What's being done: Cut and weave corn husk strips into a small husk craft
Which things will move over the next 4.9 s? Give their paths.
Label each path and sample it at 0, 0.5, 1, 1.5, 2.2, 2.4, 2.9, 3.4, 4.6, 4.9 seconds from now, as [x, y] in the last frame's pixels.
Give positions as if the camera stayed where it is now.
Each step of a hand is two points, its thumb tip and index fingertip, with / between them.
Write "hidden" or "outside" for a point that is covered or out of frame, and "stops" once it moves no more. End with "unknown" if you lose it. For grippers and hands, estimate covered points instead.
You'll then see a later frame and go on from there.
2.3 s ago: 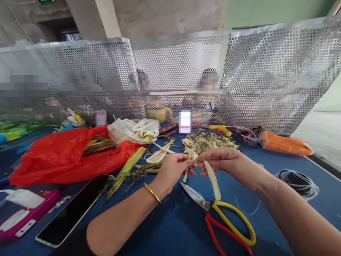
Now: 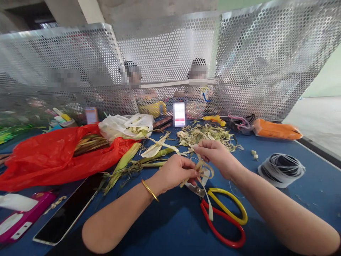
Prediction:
pale corn husk strip craft: [200, 167] [208, 185] [202, 173] [191, 158] [188, 154] [183, 151] [184, 154] stops
left hand: [202, 174]/[203, 178] [207, 191]/[210, 197] [210, 178]/[205, 184] [197, 157]/[194, 162] [193, 154]/[192, 160] [192, 153]/[188, 157] [192, 152]/[191, 153] [189, 150]/[189, 152] [191, 149]/[185, 154] [191, 151]/[186, 155]
right hand: [192, 147]/[201, 155] [191, 150]/[196, 157] [197, 140]/[198, 146] [194, 155]/[198, 160] [197, 147]/[194, 150] [183, 168]/[181, 170] [184, 167]/[184, 171] [177, 185]/[177, 185] [194, 158]/[200, 166] [200, 161]/[206, 170]

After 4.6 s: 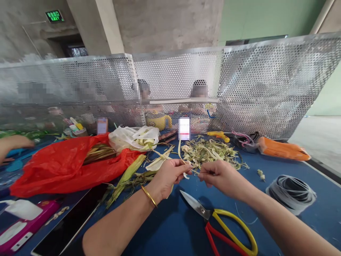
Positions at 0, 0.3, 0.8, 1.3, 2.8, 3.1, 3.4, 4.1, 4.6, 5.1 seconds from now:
pale corn husk strip craft: [189, 168] [190, 169] [195, 174] [200, 185] [191, 164] [190, 162] [189, 164] [188, 162] [187, 160] [194, 154]
left hand: [195, 165]/[189, 169] [195, 167]/[190, 171] [199, 173]/[196, 179] [204, 182]/[203, 188] [191, 163]/[194, 166] [195, 166]/[194, 164] [195, 166]/[194, 165] [191, 164]/[193, 162] [191, 162]/[193, 159] [186, 164]/[196, 149]
right hand: [199, 175]/[204, 184] [205, 178]/[210, 188] [198, 171]/[196, 176] [191, 171]/[194, 176] [197, 175]/[190, 176] [188, 184]/[189, 186] [189, 186]/[191, 192] [190, 188]/[188, 192] [191, 189]/[186, 190] [213, 167]/[207, 165]

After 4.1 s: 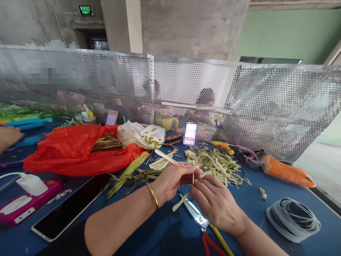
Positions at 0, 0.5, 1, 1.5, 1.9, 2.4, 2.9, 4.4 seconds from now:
pale corn husk strip craft: [194, 167] [194, 165] [203, 160] [198, 168] [194, 168] [198, 173] [197, 172] [199, 174]
left hand: [197, 169]/[200, 168] [198, 168]/[199, 165] [194, 169]/[205, 156] [199, 162]/[201, 164] [198, 163]/[198, 165] [202, 169]/[203, 169] [201, 172]/[200, 171] [201, 172]/[199, 177]
right hand: [195, 194]/[191, 197] [196, 194]/[190, 194] [221, 176]/[216, 173] [213, 186]/[206, 182] [206, 195]/[194, 191] [201, 173]/[201, 175] [201, 175]/[202, 178] [209, 167]/[205, 166]

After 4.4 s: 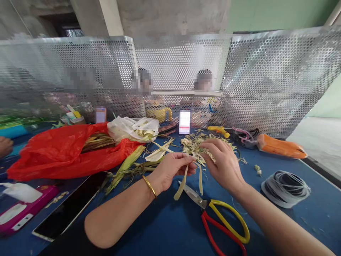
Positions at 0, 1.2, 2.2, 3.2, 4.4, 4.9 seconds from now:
pale corn husk strip craft: [194, 160] [199, 170] [192, 160] [187, 158] [187, 154] [197, 160]
left hand: [196, 158]/[195, 163] [203, 170]/[203, 174] [192, 156]/[194, 160] [193, 153]/[194, 159] [193, 153]/[190, 155] [202, 161]/[198, 165]
right hand: [203, 152]/[200, 152] [196, 156]/[200, 168] [199, 162]/[198, 166] [192, 169]/[185, 171] [195, 171]/[185, 164] [201, 155]/[197, 160]

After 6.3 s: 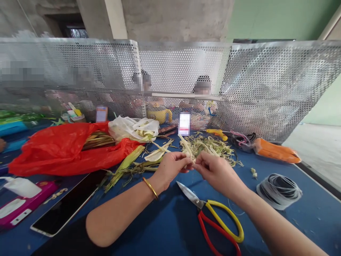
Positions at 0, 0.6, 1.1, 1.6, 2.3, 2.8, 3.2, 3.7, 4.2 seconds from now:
pale corn husk strip craft: [191, 163] [198, 192] [196, 204] [197, 204] [194, 196] [193, 196] [194, 197] stops
left hand: [195, 160]/[193, 163] [202, 198]/[198, 201] [200, 211]/[197, 212] [199, 205]/[196, 214] [196, 193]/[191, 205] [198, 194]/[192, 205] [198, 196]/[193, 207] stops
right hand: [196, 164]/[200, 169] [201, 188]/[194, 182] [196, 199]/[195, 203] [196, 197]/[198, 201] [208, 203]/[202, 198] [202, 198]/[210, 212] [200, 204]/[207, 217] [201, 205]/[207, 216] [202, 206]/[207, 216]

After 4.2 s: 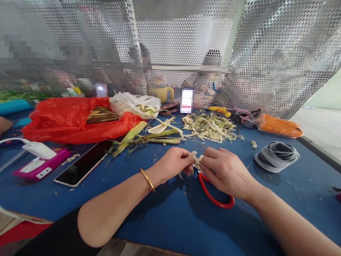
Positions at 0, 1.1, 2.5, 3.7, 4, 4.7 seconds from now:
pale corn husk strip craft: [196, 159] [197, 161] [204, 173] [201, 177] [190, 133] [189, 124]
left hand: [201, 158]/[193, 168] [197, 163]/[193, 172] [213, 182]/[209, 184] [217, 180]/[209, 187] [201, 134]/[199, 143] [200, 124]/[198, 130]
right hand: [203, 165]/[207, 173] [197, 162]/[207, 171] [208, 144]/[209, 150] [200, 142]/[202, 147] [192, 122]/[190, 135] [193, 136]/[186, 137]

